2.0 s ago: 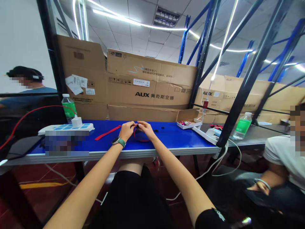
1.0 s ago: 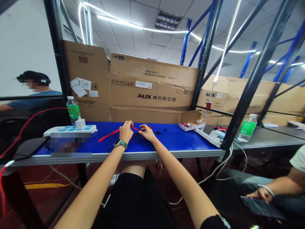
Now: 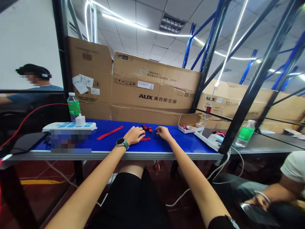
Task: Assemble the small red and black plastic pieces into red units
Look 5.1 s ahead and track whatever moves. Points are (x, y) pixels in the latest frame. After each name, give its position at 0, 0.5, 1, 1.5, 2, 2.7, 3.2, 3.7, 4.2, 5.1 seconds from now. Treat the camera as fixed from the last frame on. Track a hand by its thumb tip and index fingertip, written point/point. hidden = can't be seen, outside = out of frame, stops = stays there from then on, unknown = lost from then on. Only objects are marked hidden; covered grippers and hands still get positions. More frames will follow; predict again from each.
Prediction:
thin red strap: (142, 139) (129, 140) (124, 138) (126, 138) (127, 137) (144, 135) (144, 135) (140, 133) stops
small black plastic clip: (157, 132) (150, 124) (144, 132) (143, 134) (143, 133) hidden hidden hidden hidden hidden
left hand: (145, 136)/(145, 136) (147, 140)/(145, 139) (141, 135)/(142, 134) (141, 135)/(144, 130) (143, 135)/(143, 132) (142, 137)/(142, 132) (142, 134)/(142, 133) (140, 129)/(141, 132) (141, 129)/(141, 132) (143, 131)/(143, 130)
right hand: (157, 134)/(156, 130) (149, 125)/(151, 125) (144, 133)/(145, 131) (143, 134)/(145, 132) (143, 134)/(144, 134) (152, 130)/(152, 129) (150, 128)/(148, 128) (144, 130)/(143, 130) stops

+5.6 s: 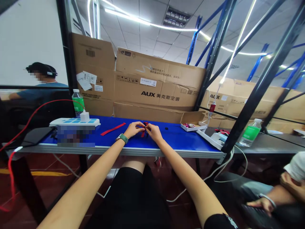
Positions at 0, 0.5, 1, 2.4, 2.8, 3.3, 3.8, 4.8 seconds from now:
thin red strap: (143, 134) (142, 134) (143, 135) (141, 128) (140, 126) (142, 125) (141, 127) (144, 130)
right hand: (146, 129)/(145, 129) (143, 128)/(144, 127) (144, 130)/(145, 126) (146, 127)/(145, 123) (145, 126)/(143, 125) (146, 127)/(145, 126) stops

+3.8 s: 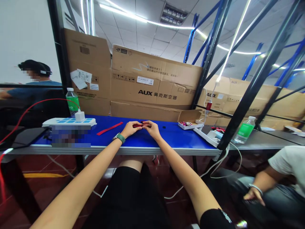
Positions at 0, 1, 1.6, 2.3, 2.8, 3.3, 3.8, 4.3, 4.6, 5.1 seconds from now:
red strap with black plastic clips: (142, 125) (142, 126) (144, 125) (148, 125) stops
flat red strap: (110, 128) (110, 128) (110, 128) (110, 128) (110, 128) (110, 128) (108, 129) (113, 131) (117, 131) (117, 131)
small black plastic clip: (164, 127) (164, 127) (164, 127) hidden hidden hidden hidden (156, 122) (156, 119) (157, 119)
left hand: (143, 128)/(142, 126) (141, 127)/(142, 128) (141, 126)/(141, 125) (138, 130)/(141, 127) (138, 131)/(139, 129) (138, 131)/(139, 130) (128, 129)/(130, 125) (127, 129)/(126, 127) (136, 128)/(136, 125) (140, 132)/(143, 129)
right hand: (142, 127)/(143, 124) (143, 125)/(144, 124) (146, 124)/(147, 123) (157, 121)/(159, 121) (159, 118)/(159, 116) (154, 125)/(153, 126) (163, 128)/(161, 127) (157, 123)/(157, 120) (156, 121)/(157, 119) (158, 120)/(158, 118)

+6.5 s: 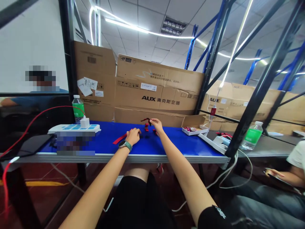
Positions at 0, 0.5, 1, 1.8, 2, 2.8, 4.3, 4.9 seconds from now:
red strap with black plastic clips: (146, 123) (149, 123) (150, 131) (145, 124) (146, 124) (144, 128) (145, 130) (146, 130)
left hand: (138, 134)/(140, 134) (138, 134)/(140, 134) (138, 135)/(141, 135) (142, 128)/(143, 126) (142, 128)/(143, 126) (146, 132)/(145, 127) (143, 128)/(143, 132) (144, 130)/(144, 135)
right hand: (150, 121)/(151, 120) (153, 119)/(154, 120) (146, 129)/(144, 126) (150, 122)/(147, 125) (150, 123)/(148, 125) (146, 129)/(148, 130) (146, 128)/(145, 128) (149, 123)/(148, 128)

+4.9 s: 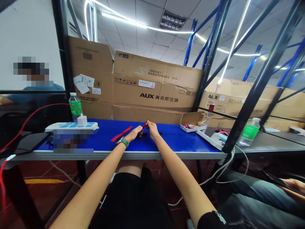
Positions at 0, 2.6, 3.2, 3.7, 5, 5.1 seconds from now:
red strap with black plastic clips: (144, 128) (150, 126) (142, 128) stops
left hand: (143, 127)/(142, 132) (142, 127)/(142, 128) stops
right hand: (147, 120)/(147, 125) (153, 119)/(152, 127) (143, 126)/(143, 127) stops

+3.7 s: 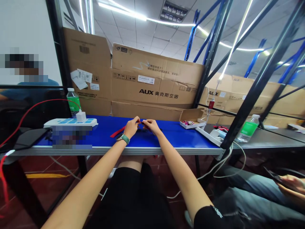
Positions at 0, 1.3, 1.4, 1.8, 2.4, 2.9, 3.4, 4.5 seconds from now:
red strap with black plastic clips: (142, 123) (141, 123) (141, 123) (137, 119) (147, 126) (144, 126) stops
left hand: (139, 123)/(141, 122) (140, 122)/(141, 122) (139, 122)/(140, 122) (122, 117)/(122, 116) (141, 121)/(142, 123) (144, 124)/(143, 120) (143, 124)/(142, 117) (142, 125)/(142, 121)
right hand: (143, 121)/(143, 124) (143, 122)/(142, 124) (143, 122)/(142, 125) (145, 121)/(145, 122) (154, 115)/(154, 113) (147, 119)/(146, 119) (146, 121)/(146, 119) (141, 129)/(141, 123)

